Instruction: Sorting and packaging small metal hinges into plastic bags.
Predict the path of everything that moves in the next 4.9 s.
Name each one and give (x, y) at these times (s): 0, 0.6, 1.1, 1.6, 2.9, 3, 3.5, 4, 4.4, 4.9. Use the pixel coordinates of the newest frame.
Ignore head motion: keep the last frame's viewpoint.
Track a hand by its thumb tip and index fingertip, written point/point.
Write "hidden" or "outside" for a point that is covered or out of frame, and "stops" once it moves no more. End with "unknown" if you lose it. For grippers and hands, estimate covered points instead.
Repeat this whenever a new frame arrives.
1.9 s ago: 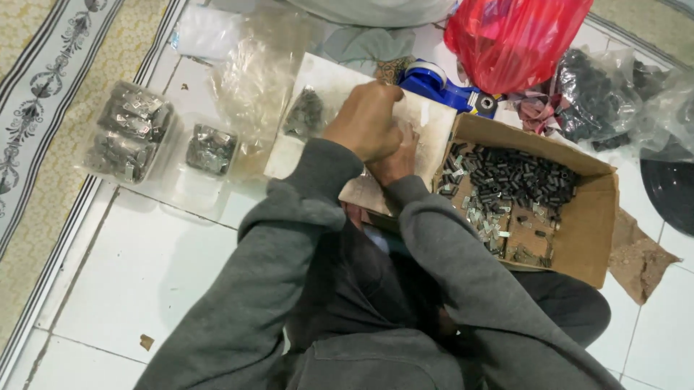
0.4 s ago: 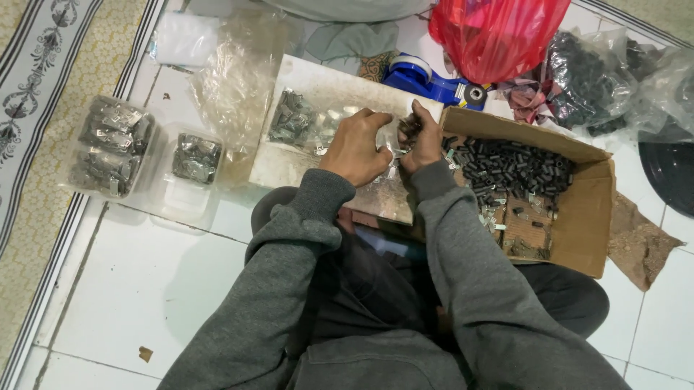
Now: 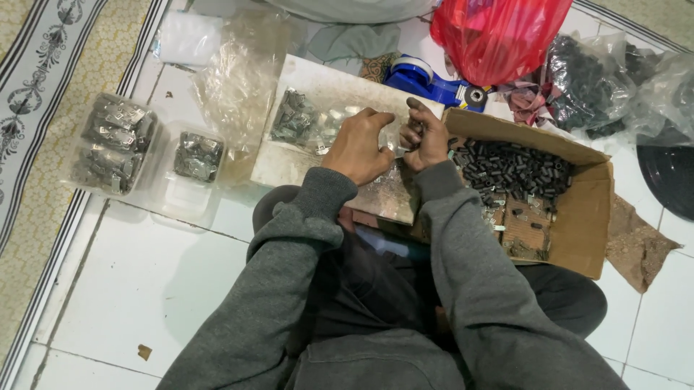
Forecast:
bunch of small metal hinges: (412, 134) (408, 118) (405, 131) hidden hidden hidden (407, 123) (419, 125) (429, 124) (415, 124)
left hand: (383, 148)/(392, 118) (390, 148)/(391, 115) (389, 149)/(390, 114) (387, 150)/(389, 117) (374, 135)/(379, 104) (375, 131)/(380, 105) (382, 147)/(389, 117) (382, 148)/(394, 125) (390, 146)/(393, 118) (393, 149)/(391, 117)
right hand: (410, 111)/(414, 105) (417, 91)/(409, 105) (419, 124)/(409, 116) (415, 136)/(402, 112) (366, 133)/(376, 129) (372, 126)/(379, 124) (414, 100)/(398, 107) (438, 91)/(418, 110) (446, 91)/(431, 112) (424, 105)/(421, 113)

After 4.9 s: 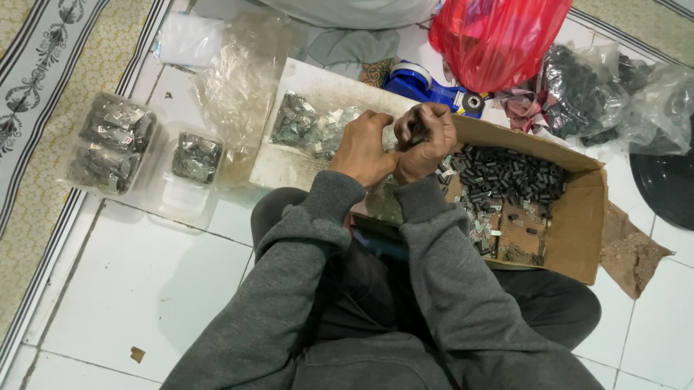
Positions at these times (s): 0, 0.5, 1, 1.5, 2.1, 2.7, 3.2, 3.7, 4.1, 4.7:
clear plastic bag of metal hinges: (312, 127) (313, 126) (312, 126) (305, 122) (293, 116) (286, 92) (307, 120) (308, 121) stops
bunch of small metal hinges: (415, 128) (409, 136) (387, 143) (365, 151) (373, 139) (367, 146) (376, 143) (385, 141) (390, 139) (429, 131)
left hand: (393, 152)/(391, 120) (390, 151)/(390, 120) (390, 151)/(389, 119) (353, 101)/(342, 61) (291, 71)/(298, 36) (266, 55)/(268, 26) (381, 147)/(388, 117) (380, 150)/(385, 120) (383, 151)/(388, 121) (384, 156)/(391, 127)
right hand: (424, 109)/(422, 116) (428, 124)/(417, 123) (436, 133)/(404, 109) (490, 113)/(453, 60) (305, 150)/(313, 122) (361, 165)/(391, 122) (354, 147)/(369, 125) (372, 145)/(375, 135) (385, 131)/(392, 134) (442, 100)/(435, 117)

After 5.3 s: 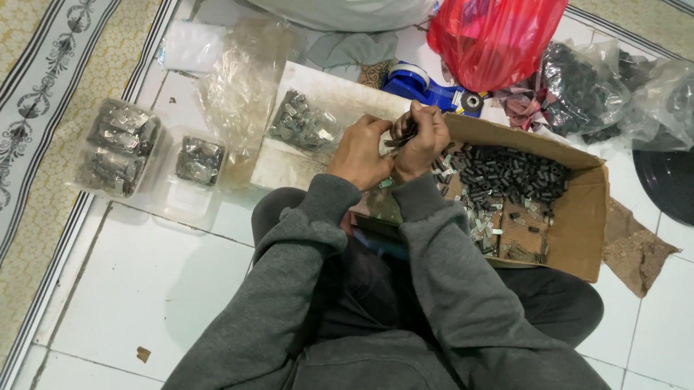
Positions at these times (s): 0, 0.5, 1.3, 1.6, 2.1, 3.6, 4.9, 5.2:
clear plastic bag of metal hinges: (311, 126) (310, 126) (310, 125) (301, 121) (290, 92) (303, 124) stops
bunch of small metal hinges: (406, 129) (406, 129) (381, 160) (370, 174) (370, 174) hidden (425, 131) (415, 127)
left hand: (388, 157)/(390, 125) (387, 156)/(388, 122) (386, 150)/(386, 116) (377, 133)/(377, 94) (259, 64)/(267, 24) (383, 139)/(386, 114) (389, 144)/(393, 120) (389, 149)/(389, 119)
right hand: (418, 103)/(414, 124) (421, 101)/(414, 126) (435, 134)/(415, 92) (431, 100)/(411, 39) (475, 88)/(436, 45) (365, 141)/(374, 131) (447, 92)/(435, 114) (423, 105)/(424, 118)

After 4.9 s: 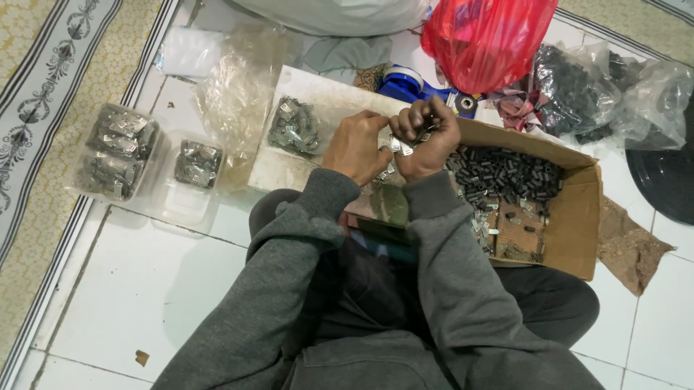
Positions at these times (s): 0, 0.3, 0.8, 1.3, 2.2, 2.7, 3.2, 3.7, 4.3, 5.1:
clear plastic bag of metal hinges: (305, 128) (304, 127) (304, 129) (304, 128) (303, 127) (303, 128) (301, 128) (328, 76) (329, 86) (298, 125)
bunch of small metal hinges: (419, 130) (408, 127) (399, 126) (393, 137) (389, 138) (372, 154) (354, 172) (354, 172) (354, 172) (374, 170)
left hand: (385, 145)/(389, 121) (385, 150)/(385, 120) (382, 152)/(383, 121) (382, 153)/(382, 120) (384, 152)/(383, 121) (382, 150)/(382, 117) (376, 144)/(379, 114) (306, 70)/(312, 33) (295, 74)/(304, 76) (368, 121)/(374, 96)
right hand: (440, 93)/(429, 115) (418, 105)/(419, 118) (416, 111)/(410, 116) (404, 116)/(408, 128) (411, 134)/(408, 129) (445, 118)/(406, 129) (432, 97)/(419, 102) (338, 71)/(340, 46) (355, 46)/(353, 30) (361, 173)/(384, 145)

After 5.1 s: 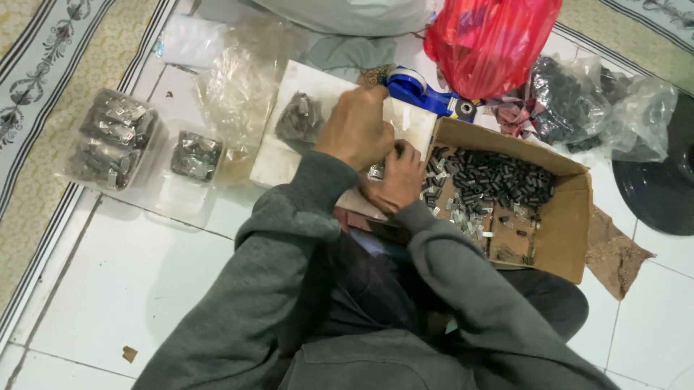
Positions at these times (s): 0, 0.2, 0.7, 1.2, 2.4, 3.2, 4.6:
bunch of small metal hinges: (377, 170) (382, 167) (395, 158) (408, 149) (416, 128) (412, 129) (383, 166)
left hand: (377, 121)/(383, 97) (374, 127)/(383, 99) (376, 126)/(379, 98) (392, 141)/(398, 116) (391, 144)/(393, 113) (389, 143)/(393, 113) (358, 119)/(361, 89)
right hand: (363, 173)/(386, 146) (355, 154)/(371, 142) (364, 140)/(375, 153) (417, 110)/(416, 134) (432, 116)/(420, 118) (435, 125)/(426, 101) (362, 177)/(405, 155)

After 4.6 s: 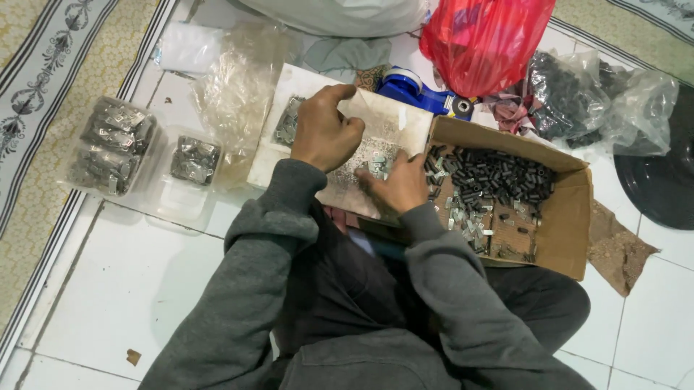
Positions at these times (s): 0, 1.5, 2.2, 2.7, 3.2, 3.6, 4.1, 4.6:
clear plastic bag of metal hinges: (291, 121) (310, 129) (300, 126) (303, 126) (302, 126) (306, 128) (298, 125) (299, 128)
bunch of small metal hinges: (378, 166) (397, 134) (381, 161) (380, 161) (396, 156) (384, 137) (376, 165) (378, 165)
left hand: (351, 119)/(353, 90) (382, 145)/(385, 115) (366, 132)/(365, 100) (370, 139)/(373, 107) (371, 142)/(374, 111) (377, 146)/(380, 116) (363, 133)/(363, 99) (365, 140)/(368, 106)
right hand: (358, 177)/(401, 154) (384, 137)/(386, 119) (396, 146)/(395, 137) (376, 167)/(382, 157) (392, 158)/(398, 147) (388, 140)/(401, 114) (382, 143)/(388, 136) (362, 162)/(366, 165)

